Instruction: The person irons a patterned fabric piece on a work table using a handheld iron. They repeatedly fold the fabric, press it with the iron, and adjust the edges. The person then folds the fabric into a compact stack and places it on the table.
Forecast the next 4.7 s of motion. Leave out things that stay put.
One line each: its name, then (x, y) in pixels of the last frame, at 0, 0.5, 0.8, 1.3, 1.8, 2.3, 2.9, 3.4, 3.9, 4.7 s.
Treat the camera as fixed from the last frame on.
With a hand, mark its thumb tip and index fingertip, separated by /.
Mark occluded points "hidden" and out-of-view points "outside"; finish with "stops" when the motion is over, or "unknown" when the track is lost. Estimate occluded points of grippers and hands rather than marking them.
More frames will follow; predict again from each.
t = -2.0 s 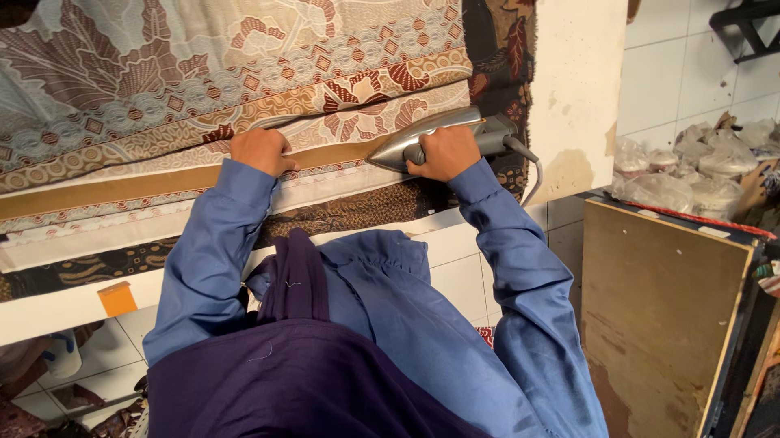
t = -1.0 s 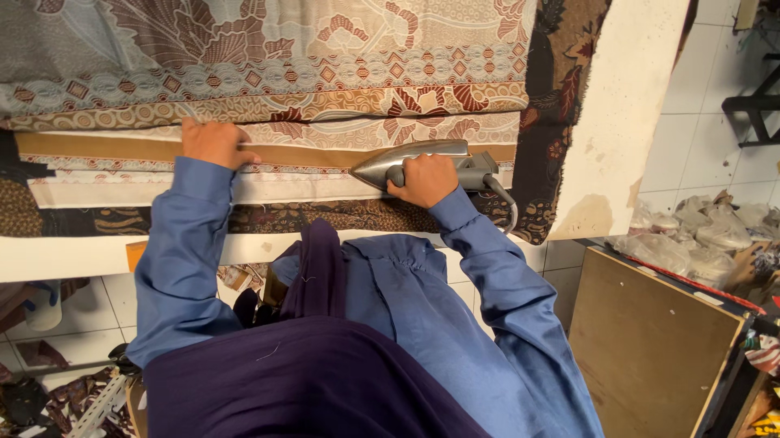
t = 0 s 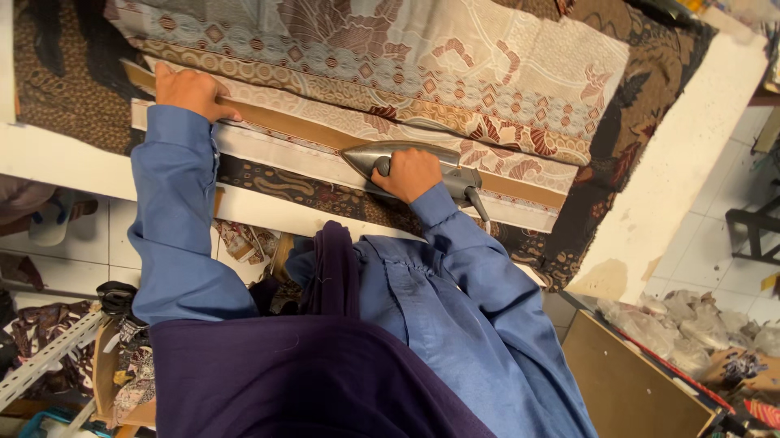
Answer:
grey handheld iron: (408, 169) (377, 157) (362, 155) (330, 149) (314, 146) (300, 143) (265, 127) (358, 135) (643, 187) (675, 280)
cream and maroon batik fabric piece with tan band: (360, 85) (339, 79) (320, 72) (329, 67) (339, 86) (344, 86) (309, 78) (309, 78) (371, 134) (401, 97)
left hand: (241, 121)/(226, 97) (227, 126)/(214, 102) (226, 123)/(214, 99) (206, 113)/(196, 91) (213, 111)/(205, 90) (223, 116)/(215, 95) (137, 134)/(139, 133) (205, 177)/(200, 173) (373, 184)/(346, 156) (435, 199)/(435, 191)
right hand: (374, 171)/(401, 169) (338, 156)/(368, 154) (321, 158)/(351, 156) (287, 152)/(317, 149) (266, 149)/(302, 143) (258, 149)/(297, 141) (220, 138)/(257, 121) (327, 154)/(362, 129) (662, 211)/(652, 213) (709, 310)/(688, 298)

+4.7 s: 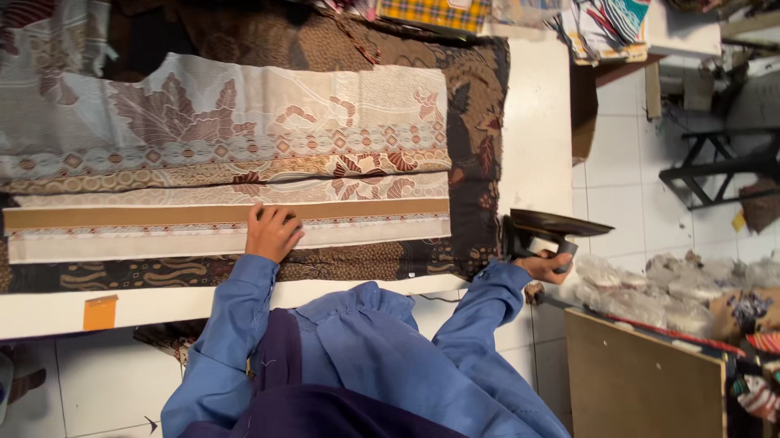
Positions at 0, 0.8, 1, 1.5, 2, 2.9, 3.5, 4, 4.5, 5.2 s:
grey handheld iron: (548, 238) (550, 239) (550, 239) (550, 239) (550, 239) (550, 239) (550, 224) (499, 225) (483, 205) (458, 211)
cream and maroon batik fabric piece with tan band: (232, 158) (232, 151) (229, 158) (226, 158) (231, 154) (284, 153) (294, 157) (293, 155) (286, 151) (282, 150)
left hand: (300, 232)/(296, 225) (291, 228)/(286, 211) (186, 219)/(181, 206) (195, 175)/(187, 162) (321, 231)/(319, 224) (407, 240)/(406, 205) (428, 242)/(422, 207) (430, 242)/(430, 212) (398, 215)/(388, 202) (359, 221)/(349, 209)
right hand: (575, 253)/(565, 251) (365, 218)/(367, 204) (392, 196)/(390, 187) (361, 199)/(362, 186) (381, 225)/(374, 218) (475, 244)/(494, 240) (557, 233)/(561, 239) (479, 216)/(494, 212) (460, 212)/(472, 203) (433, 220)/(447, 211)

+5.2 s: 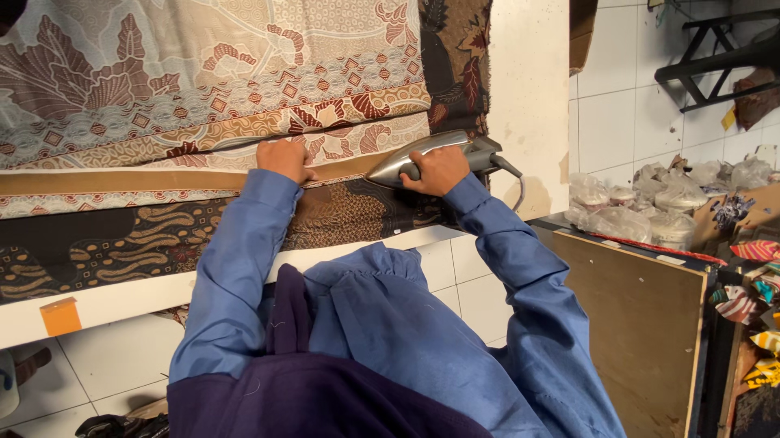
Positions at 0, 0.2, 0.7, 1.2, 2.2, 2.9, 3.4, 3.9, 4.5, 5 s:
grey handheld iron: (431, 162) (420, 163) (406, 172) (382, 174) (309, 177) (262, 174) (243, 176) (212, 179) (194, 182) (232, 191)
cream and maroon batik fabric piece with tan band: (207, 97) (199, 95) (199, 93) (179, 100) (161, 107) (150, 110) (142, 111) (159, 107) (134, 114) (136, 113)
left hand: (318, 179)/(305, 165) (317, 179)/(303, 164) (299, 185)/(291, 166) (260, 182)/(247, 166) (175, 191)/(162, 167) (176, 197)/(166, 176) (110, 202)/(98, 181) (70, 198)/(49, 183) (60, 198)/(52, 188) (130, 198)/(112, 178)
right hand: (402, 175)/(419, 162) (389, 176)/(405, 162) (374, 184)/(390, 169) (350, 184)/(367, 170) (275, 188)/(294, 172) (230, 186)/(248, 168) (211, 189)/(229, 171) (180, 192)/(199, 170) (165, 200)/(184, 177) (209, 203)/(231, 185)

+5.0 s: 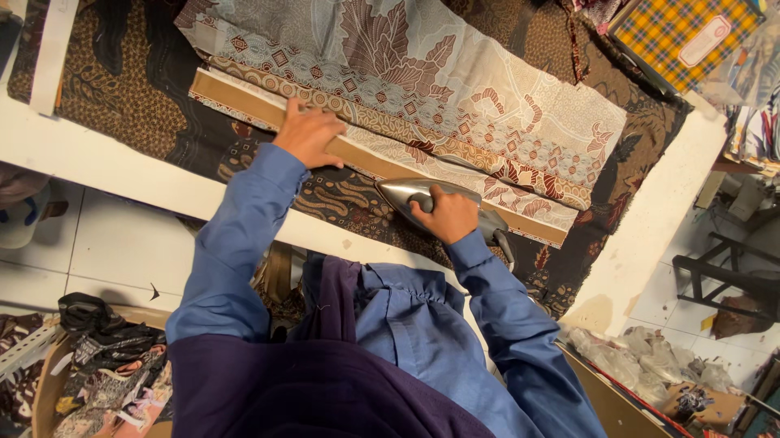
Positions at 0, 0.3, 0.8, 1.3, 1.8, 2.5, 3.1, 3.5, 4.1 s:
grey handheld iron: (439, 207) (434, 205) (411, 189) (385, 177) (351, 167) (323, 162) (313, 158) (300, 153) (302, 150)
left hand: (339, 160)/(334, 136) (342, 155)/(335, 144) (336, 157)/(332, 140) (234, 106)/(223, 85) (232, 108)/(225, 85) (204, 105)/(174, 98) (210, 100)/(178, 85) (208, 96)/(194, 105) (220, 105)/(210, 104)
right hand: (412, 205)/(433, 199) (404, 200)/(426, 196) (381, 183)/(403, 176) (353, 170)/(375, 163) (321, 161)/(346, 154) (294, 156)/(320, 148) (285, 151)/(312, 142) (271, 146)/(299, 137) (277, 148)/(303, 139)

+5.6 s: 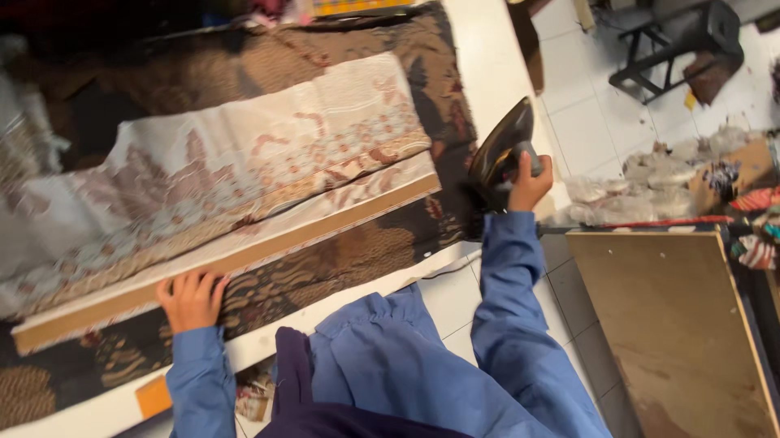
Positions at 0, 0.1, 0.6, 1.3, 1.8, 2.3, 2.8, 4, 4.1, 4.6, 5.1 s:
grey handheld iron: (503, 152) (522, 156) (527, 171) stops
cream and maroon batik fabric piece with tan band: (232, 201) (230, 199) (228, 195) (208, 194) (196, 183) (203, 176) (207, 183) (336, 151) (341, 154) (279, 151) (292, 159)
left hand: (224, 281)/(215, 277) (223, 282)/(214, 279) (215, 278)/(209, 277) (191, 271)/(184, 262) (158, 219)/(163, 198) (197, 240)/(169, 198) (160, 301)/(118, 294) (370, 227)/(371, 189) (379, 226)/(373, 189) (261, 203)/(255, 178) (278, 214)/(232, 209)
right hand: (518, 155)/(520, 166) (536, 158)/(535, 166) (517, 195)/(536, 198) (397, 208)/(392, 199) (375, 140)/(373, 138) (369, 158)/(370, 134) (400, 210)/(388, 196) (429, 195)/(437, 180) (426, 189)/(431, 179) (301, 229)/(287, 199) (333, 183)/(341, 149)

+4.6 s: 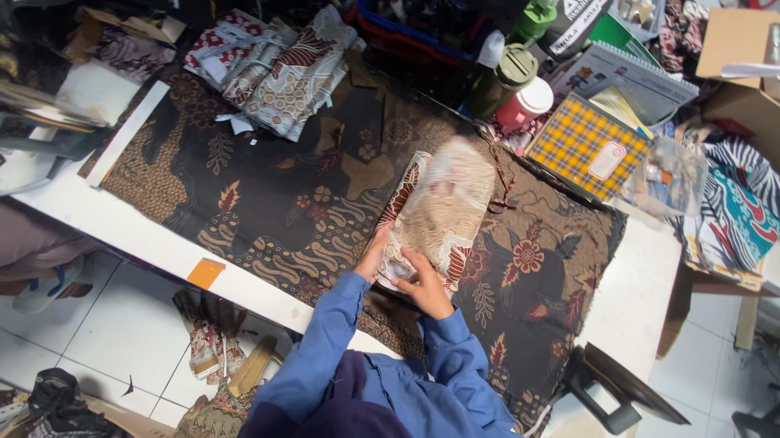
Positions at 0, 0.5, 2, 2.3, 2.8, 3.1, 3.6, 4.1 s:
cream and maroon batik fabric piece with tan band: (433, 219) (435, 230) (326, 125) (278, 51) (277, 37) (270, 27) stops
small tied roll of batik fabric: (256, 66) (256, 66) (256, 66) (256, 66) (256, 66) (256, 66) (263, 50) (244, 71)
left hand: (389, 240)/(398, 222) (391, 256)/(369, 229) (293, 201)/(295, 192) (265, 116)/(267, 119) (246, 72)/(244, 66) (221, 60)/(220, 60) (258, 67)/(254, 57) (228, 63)/(232, 69)
right hand: (401, 278)/(409, 252) (443, 269)/(470, 251) (347, 113)/(370, 93) (308, 42)/(342, 19) (284, 58)/(298, 34) (266, 68)/(262, 57) (237, 91)/(232, 85) (219, 117)/(218, 98)

